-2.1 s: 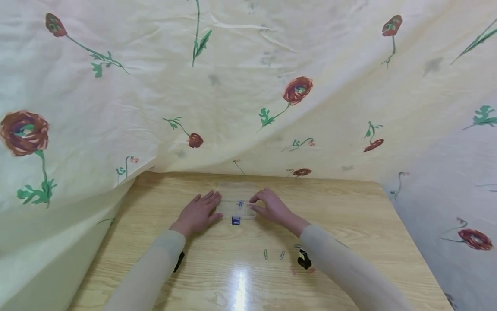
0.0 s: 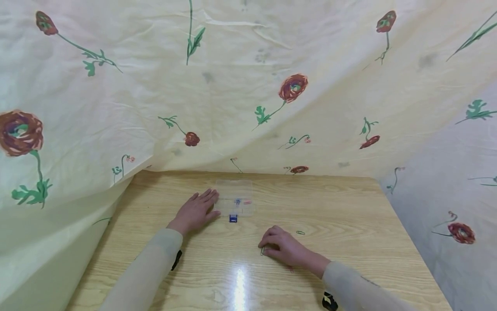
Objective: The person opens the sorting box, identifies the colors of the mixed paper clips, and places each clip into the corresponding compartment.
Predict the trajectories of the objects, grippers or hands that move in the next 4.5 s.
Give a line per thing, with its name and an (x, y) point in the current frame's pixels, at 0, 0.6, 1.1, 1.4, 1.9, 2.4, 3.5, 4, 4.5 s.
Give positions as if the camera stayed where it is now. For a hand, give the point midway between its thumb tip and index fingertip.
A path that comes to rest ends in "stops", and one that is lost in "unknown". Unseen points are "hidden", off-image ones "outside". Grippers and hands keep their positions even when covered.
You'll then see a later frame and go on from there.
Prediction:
green paper clip: (262, 251) (261, 253) (256, 246) (248, 223) (228, 199) stops
right hand: (269, 251) (269, 253) (266, 243) (256, 222) (238, 200) (240, 198) (279, 233) (284, 245) (285, 249)

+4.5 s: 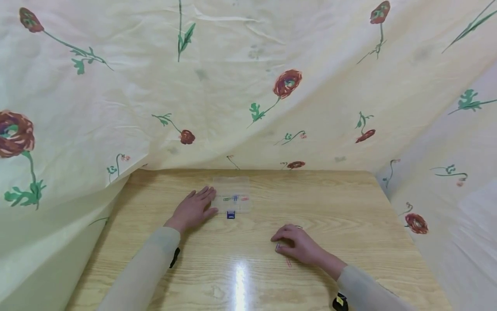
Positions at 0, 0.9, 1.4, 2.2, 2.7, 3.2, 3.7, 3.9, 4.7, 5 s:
blue paper clip: (277, 248) (276, 249) (267, 236) (238, 196) (236, 198) (235, 199) hidden hidden hidden hidden
right hand: (282, 246) (284, 250) (276, 234) (248, 197) (244, 195) (260, 200) (279, 219) (283, 226) (294, 252) (293, 258)

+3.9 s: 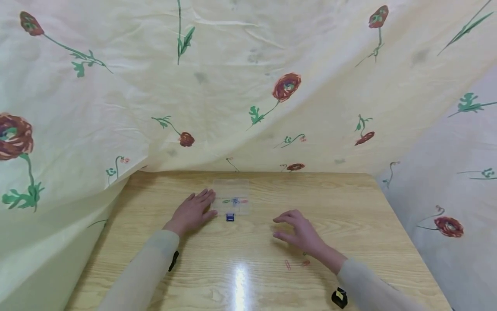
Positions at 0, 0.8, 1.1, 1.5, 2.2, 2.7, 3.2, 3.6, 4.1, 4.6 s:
pink paper clip: (287, 264) (287, 264) (287, 264) (287, 264) (284, 264) (282, 267) (269, 232) (247, 204) (243, 199) (243, 201)
right hand: (282, 229) (293, 255) (293, 262) (293, 266) (292, 267) (291, 267) (278, 232) (259, 206) (252, 198) (258, 198)

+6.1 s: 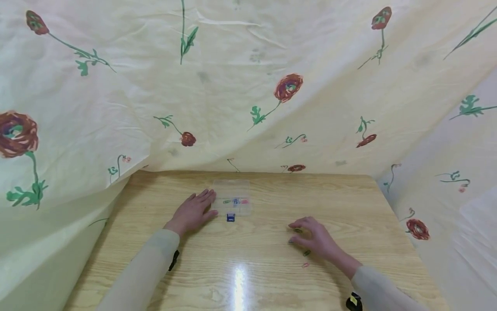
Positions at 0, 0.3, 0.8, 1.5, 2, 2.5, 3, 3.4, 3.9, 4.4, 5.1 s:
blue paper clip: (292, 241) (292, 241) (293, 241) (291, 244) (274, 226) (248, 200) (236, 197) (235, 202) (235, 202) hidden hidden
right hand: (298, 233) (298, 238) (299, 242) (299, 245) (284, 225) (258, 201) (245, 195) (244, 199) (256, 198) (279, 206) (306, 223)

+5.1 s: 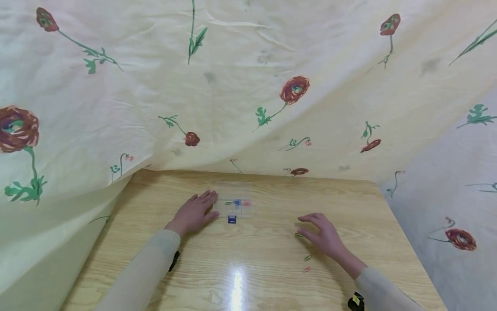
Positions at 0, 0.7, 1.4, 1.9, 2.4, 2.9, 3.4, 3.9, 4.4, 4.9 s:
green paper clip: (299, 235) (299, 235) (298, 235) (297, 240) (277, 225) (237, 199) (228, 200) (229, 203) hidden hidden
right hand: (307, 226) (307, 234) (306, 238) (306, 240) (287, 225) (246, 199) (236, 198) (241, 197) (273, 204) (296, 218)

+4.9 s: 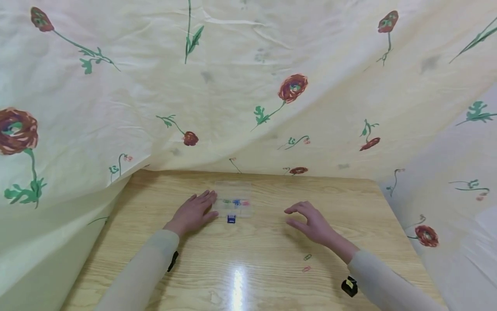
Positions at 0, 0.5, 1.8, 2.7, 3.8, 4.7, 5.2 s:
green paper clip: (308, 257) (308, 257) (308, 257) (307, 255) (289, 233) (232, 200) (227, 201)
right hand: (295, 217) (308, 235) (316, 251) (315, 256) (299, 232) (241, 200) (236, 199)

